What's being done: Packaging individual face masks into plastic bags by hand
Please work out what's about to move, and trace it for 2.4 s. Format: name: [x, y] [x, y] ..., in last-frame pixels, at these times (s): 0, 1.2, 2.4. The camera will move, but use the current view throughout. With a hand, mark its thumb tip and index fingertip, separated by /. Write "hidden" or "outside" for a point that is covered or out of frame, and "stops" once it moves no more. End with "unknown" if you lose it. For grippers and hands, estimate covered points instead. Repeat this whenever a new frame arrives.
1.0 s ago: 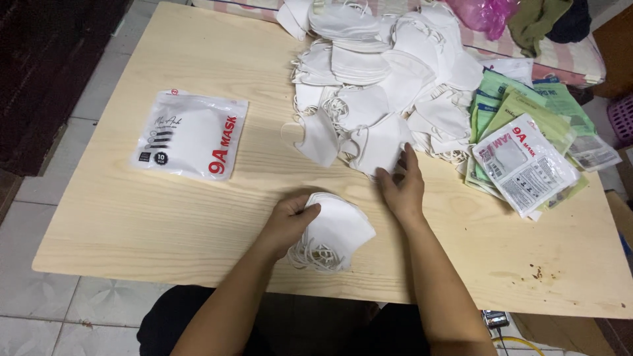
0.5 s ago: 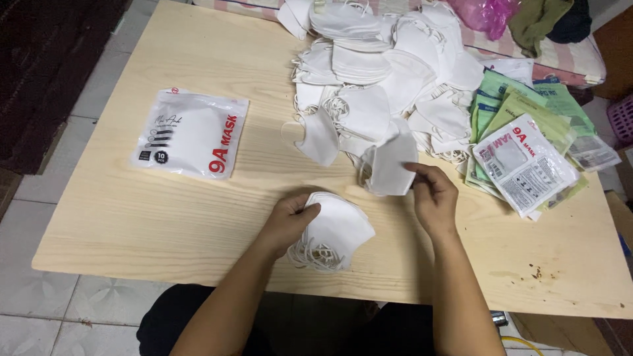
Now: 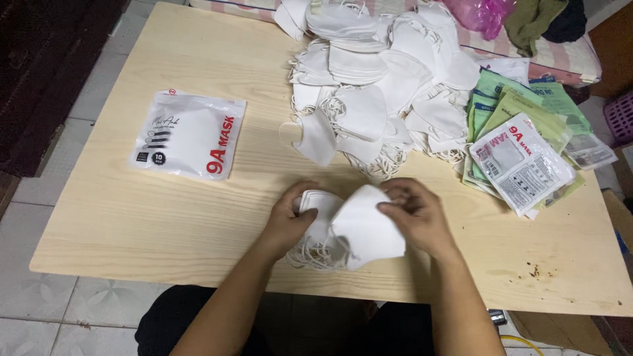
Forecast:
white folded face mask: [368, 227] [328, 227] [264, 175]
left hand: [317, 207]/[318, 184] [316, 202]/[322, 209] [231, 162]/[234, 152]
right hand: [379, 208]/[385, 184] [336, 210]/[336, 209] [330, 164]/[323, 150]

